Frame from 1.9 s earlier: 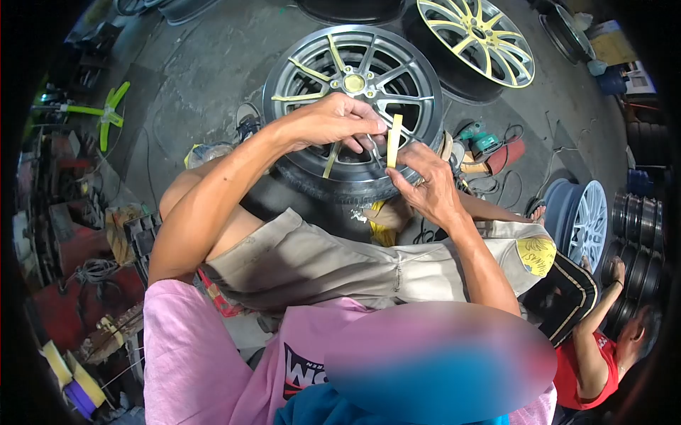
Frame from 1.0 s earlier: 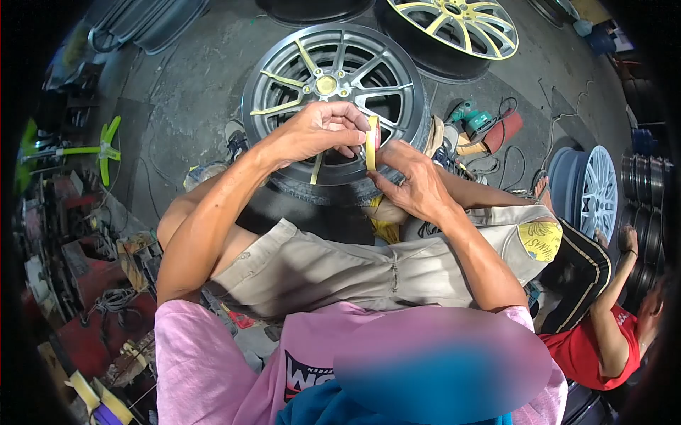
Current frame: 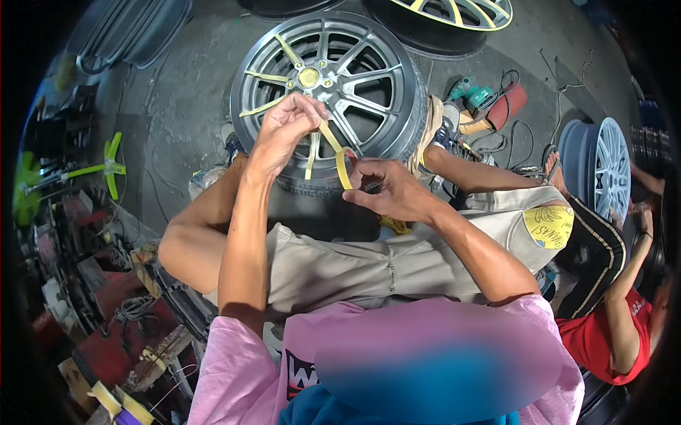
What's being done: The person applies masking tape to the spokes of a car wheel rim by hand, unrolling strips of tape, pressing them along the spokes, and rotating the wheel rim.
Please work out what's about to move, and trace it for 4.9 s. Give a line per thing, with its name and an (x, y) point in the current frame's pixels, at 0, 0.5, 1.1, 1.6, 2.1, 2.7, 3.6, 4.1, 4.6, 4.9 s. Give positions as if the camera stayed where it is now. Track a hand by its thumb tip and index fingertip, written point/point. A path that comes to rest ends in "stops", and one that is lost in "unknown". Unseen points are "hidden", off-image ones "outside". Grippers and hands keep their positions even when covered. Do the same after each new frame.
yellow masking tape roll: (346, 170) (372, 197) (372, 182) stops
left hand: (318, 117)/(312, 114) (328, 119)/(325, 122) (328, 105)/(324, 108) (330, 104)/(325, 106) (323, 105)/(320, 108) (330, 105)/(328, 106) (329, 104)/(328, 106) (329, 103)/(328, 106) (332, 103)/(328, 110) (333, 103)/(331, 111)
right hand: (351, 194)/(366, 191) (360, 186)/(372, 194) (359, 163)/(369, 177) (360, 160)/(371, 177) (363, 162)/(363, 176) (363, 163)/(364, 177) (359, 164)/(369, 179) stops

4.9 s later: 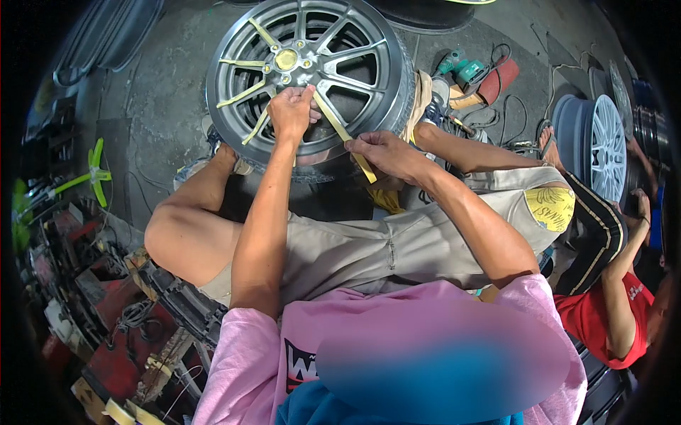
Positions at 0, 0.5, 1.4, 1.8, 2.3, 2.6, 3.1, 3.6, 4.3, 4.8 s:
left hand: (314, 84)/(312, 93) (314, 87)/(310, 92) (314, 86)/(307, 107) (313, 86)/(307, 106) (317, 91)/(309, 110) (313, 92)/(306, 111) (321, 89)/(307, 116) (314, 97)/(299, 116) (320, 90)/(315, 106) (320, 91)/(317, 106)
right hand: (345, 143)/(354, 158) (351, 138)/(360, 156) (351, 154)/(368, 163) (353, 161)/(360, 159) (348, 151)/(360, 159) (345, 147)/(356, 161) (347, 141)/(359, 162) (353, 143)/(361, 162) (344, 149)/(355, 166) (352, 143)/(360, 162)

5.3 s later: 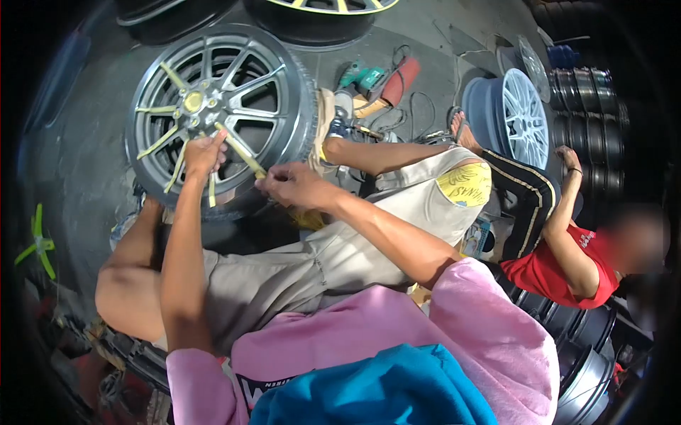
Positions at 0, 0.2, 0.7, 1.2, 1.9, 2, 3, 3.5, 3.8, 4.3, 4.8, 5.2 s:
yellow masking tape roll: (268, 185) (280, 192) (281, 197) (284, 196) (283, 197) (283, 198) (281, 199) (281, 194) (280, 193) (284, 195) (282, 199) (289, 200)
left hand: (227, 128)/(222, 147) (228, 127)/(224, 147) (232, 124)/(227, 152) (234, 131)/(231, 160) (243, 136)/(232, 160) (244, 136)/(232, 160) (246, 145)/(233, 164) (253, 152)/(238, 165) (251, 153)/(238, 165) (253, 151)/(242, 162) (254, 148)/(243, 165) (255, 152)/(233, 175)
right hand: (258, 181)/(271, 194) (267, 175)/(273, 188) (263, 175)/(276, 193) (275, 190)/(288, 193) (273, 189)/(285, 194) (272, 189)/(285, 194) (270, 191)/(280, 195) (270, 185)/(282, 194) (267, 183)/(280, 197) (265, 184)/(279, 196) (271, 192)/(283, 196) (281, 195)/(297, 199)

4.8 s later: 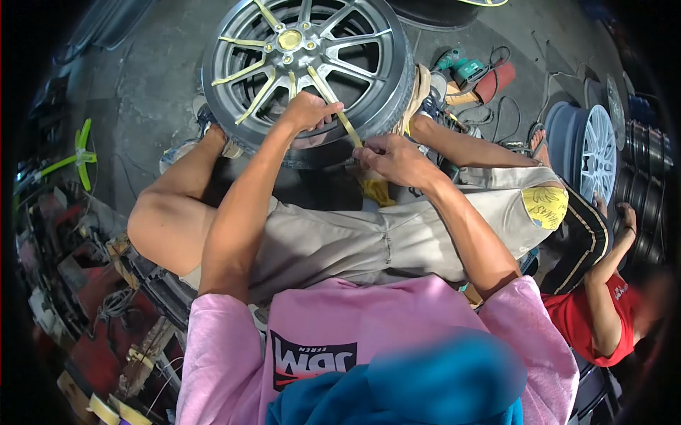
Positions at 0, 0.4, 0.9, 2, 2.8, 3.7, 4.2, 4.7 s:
yellow masking tape roll: (366, 161) (373, 164) (380, 165) (399, 146) (382, 145) (374, 135) (410, 7) (400, 9)
left hand: (344, 103)/(327, 117) (345, 106)/(314, 124) (349, 113)/(316, 125) (389, 163)/(369, 147) (432, 378)/(424, 358) (337, 357)/(341, 344) (191, 74)/(195, 99) (206, 56)/(201, 81)
right hand: (358, 151)/(367, 159) (367, 157)/(380, 166) (373, 163)/(385, 167) (397, 144)/(412, 137) (378, 155)/(393, 149) (374, 137)/(389, 139) outside/(400, 11) outside/(399, 8)

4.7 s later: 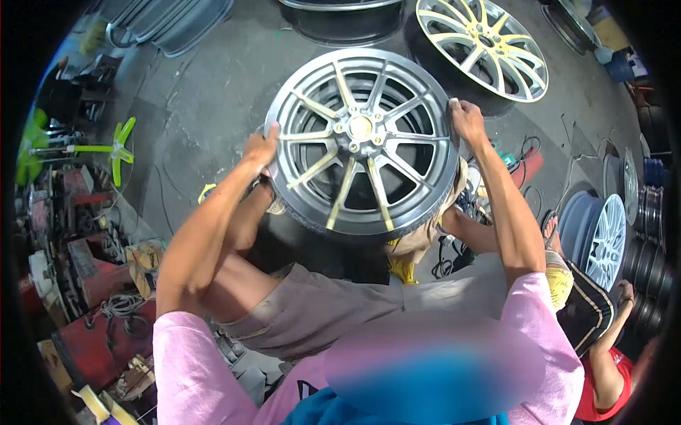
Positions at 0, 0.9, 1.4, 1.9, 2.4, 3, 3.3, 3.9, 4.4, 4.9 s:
yellow masking tape roll: (454, 106) (468, 126) (393, 195) (382, 212) (384, 236) (391, 253) stops
left hand: (274, 115)/(262, 135) (278, 69)/(261, 74) (356, 197)/(363, 185) (375, 207)/(375, 201) (363, 179)/(358, 180) (361, 162)/(356, 163) (363, 162)/(357, 163) (363, 162)/(357, 163) (363, 162)/(357, 162) (358, 157)/(352, 161)
right hand: (452, 95)/(453, 104) (468, 125)/(466, 135) (393, 224)/(400, 214) (387, 238)/(395, 228) (381, 243)/(382, 246) (379, 232)/(380, 242) (377, 233)/(379, 242) stops

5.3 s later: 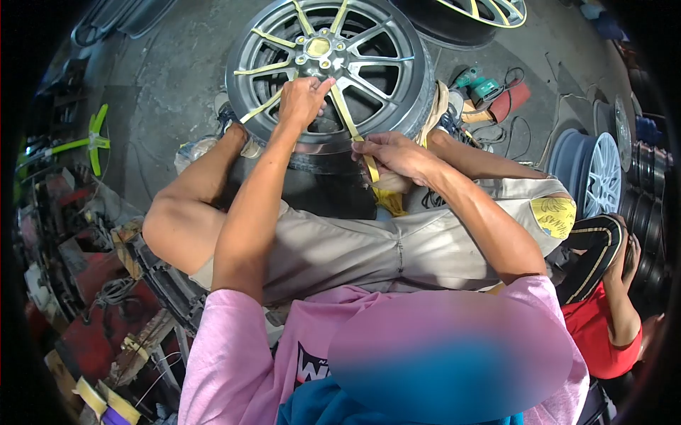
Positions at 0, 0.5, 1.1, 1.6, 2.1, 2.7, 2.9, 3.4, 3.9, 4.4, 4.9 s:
yellow masking tape roll: (370, 165) (362, 165) (357, 174) (359, 172) (360, 172) (364, 186) (364, 185) (366, 186) (366, 183) (367, 175) (367, 177)
left hand: (335, 78)/(323, 94) (328, 82)/(321, 81) (328, 80)/(324, 83) (328, 78)/(323, 79) (327, 79)/(320, 82) (332, 78)/(319, 81) (329, 82)/(321, 86) (337, 79)/(330, 84) (334, 80)/(328, 84) (337, 85)/(323, 93) (327, 84)/(318, 92)
right hand: (352, 143)/(357, 159) (350, 146)/(355, 164) (345, 160)/(353, 177) (347, 156)/(354, 174) (347, 152)/(352, 172) (356, 158)/(357, 177) (355, 157)/(356, 174) (355, 162)/(355, 175) (355, 159)/(355, 174) stops

